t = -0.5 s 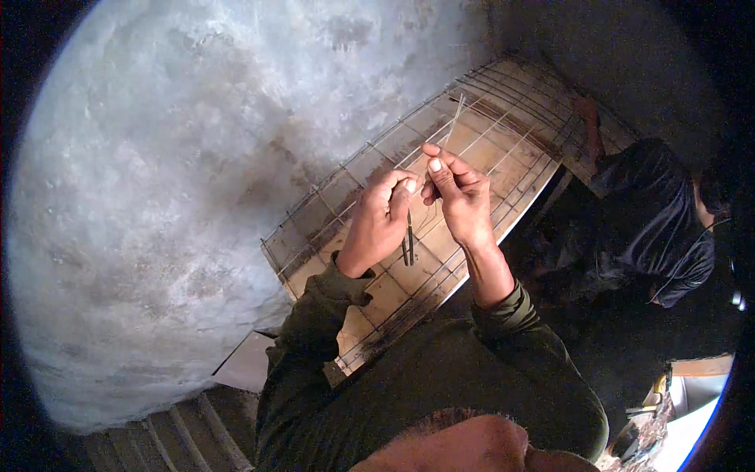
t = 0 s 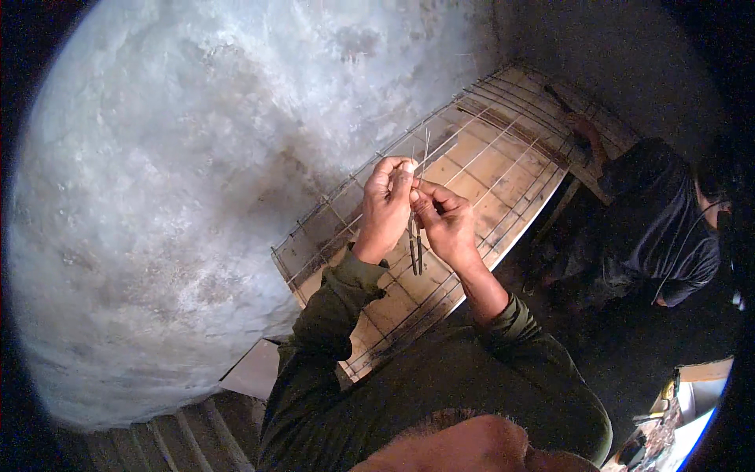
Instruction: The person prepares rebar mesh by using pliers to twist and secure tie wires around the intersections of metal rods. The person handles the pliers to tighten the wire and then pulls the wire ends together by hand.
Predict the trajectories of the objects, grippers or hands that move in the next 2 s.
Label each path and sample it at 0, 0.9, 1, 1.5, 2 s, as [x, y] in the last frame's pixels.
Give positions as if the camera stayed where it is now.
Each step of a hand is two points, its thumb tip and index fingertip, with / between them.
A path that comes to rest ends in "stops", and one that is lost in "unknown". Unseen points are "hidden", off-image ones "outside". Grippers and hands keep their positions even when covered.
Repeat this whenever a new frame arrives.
bunch of thin tie wires: [416, 195] [469, 190] [453, 195] [349, 203] [271, 248]
left hand: [409, 165]/[415, 165] [387, 241]/[397, 235] [373, 238]/[384, 229] [321, 219]/[331, 208] [256, 261]/[259, 251]
right hand: [414, 194]/[411, 183] [493, 168]/[484, 167] [485, 174]/[476, 174] [399, 226]/[384, 213] [416, 233]/[409, 232]

